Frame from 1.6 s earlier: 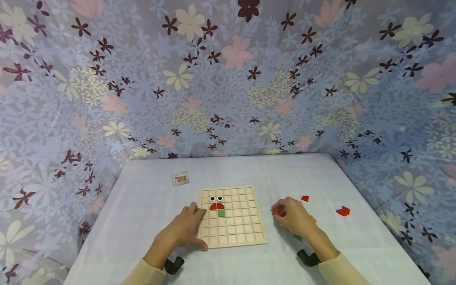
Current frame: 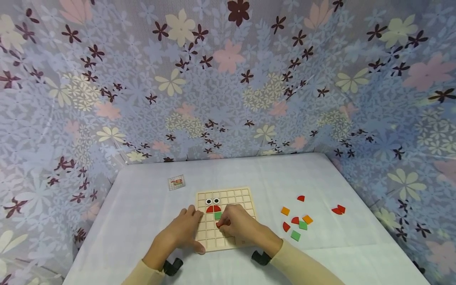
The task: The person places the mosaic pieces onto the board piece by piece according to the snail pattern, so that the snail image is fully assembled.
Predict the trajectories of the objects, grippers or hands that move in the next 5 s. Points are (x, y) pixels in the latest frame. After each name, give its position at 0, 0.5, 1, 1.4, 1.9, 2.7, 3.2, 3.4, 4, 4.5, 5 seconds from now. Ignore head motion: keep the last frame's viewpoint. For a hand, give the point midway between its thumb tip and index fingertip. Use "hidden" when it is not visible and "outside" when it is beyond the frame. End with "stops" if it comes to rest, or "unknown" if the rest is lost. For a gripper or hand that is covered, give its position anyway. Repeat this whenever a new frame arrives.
right hand: (225, 226) (224, 224) (224, 225) (226, 226) (235, 233) (267, 229) (291, 230) (293, 232) (296, 234) (295, 234) (293, 231)

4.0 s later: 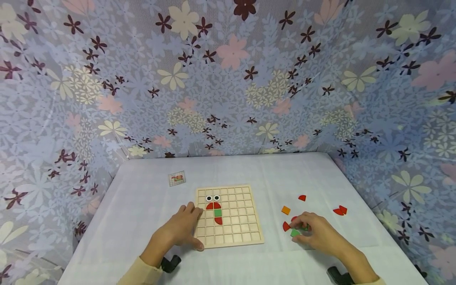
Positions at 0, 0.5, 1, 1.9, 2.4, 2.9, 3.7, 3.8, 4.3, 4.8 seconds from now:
green square tile: (296, 234) (295, 233) (293, 229) (262, 220) (243, 219) (233, 222) (231, 221) stops
right hand: (295, 234) (295, 234) (292, 230) (264, 219) (246, 218) (237, 223) (234, 223) stops

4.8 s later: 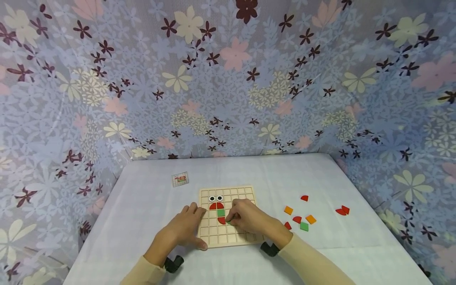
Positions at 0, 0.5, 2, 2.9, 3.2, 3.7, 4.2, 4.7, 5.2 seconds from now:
green square tile: (304, 226) (304, 226) (305, 227) (298, 227) (295, 226) (275, 224) (253, 223) (244, 225) (241, 225)
right hand: (235, 221) (236, 221) (304, 228) (301, 228) (298, 228) (279, 225) (258, 224) (249, 225) (247, 224)

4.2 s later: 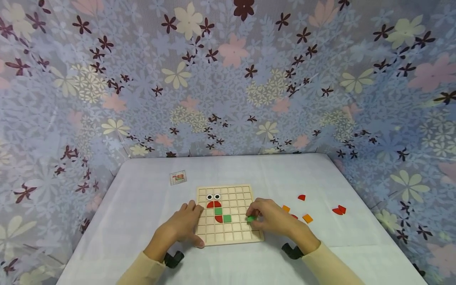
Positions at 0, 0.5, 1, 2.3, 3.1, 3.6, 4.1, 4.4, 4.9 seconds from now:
green square tile: (251, 219) (242, 220) (239, 220) (235, 218) stops
right hand: (256, 219) (246, 220) (244, 220) (241, 219) (265, 209) (295, 199) (304, 198) stops

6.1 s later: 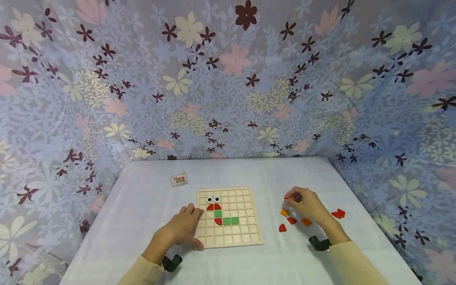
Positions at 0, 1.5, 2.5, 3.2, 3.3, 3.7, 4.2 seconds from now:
red quarter-circle tile: (289, 197) (242, 216) (242, 220) stops
right hand: (290, 200) (245, 213) (247, 219) (246, 219) (247, 219) (251, 219) (261, 217)

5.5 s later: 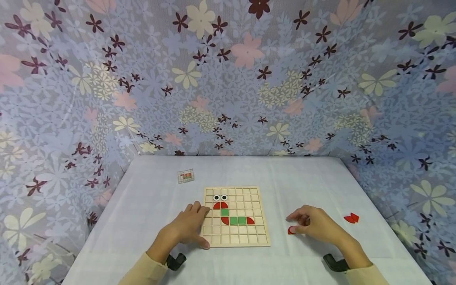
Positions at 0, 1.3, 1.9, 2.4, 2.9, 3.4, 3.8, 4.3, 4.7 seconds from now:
red quarter-circle tile: (291, 230) (289, 227) (257, 209) (238, 204) (233, 205) stops
right hand: (293, 225) (292, 227) (262, 207) (243, 201) (238, 202) (238, 203) stops

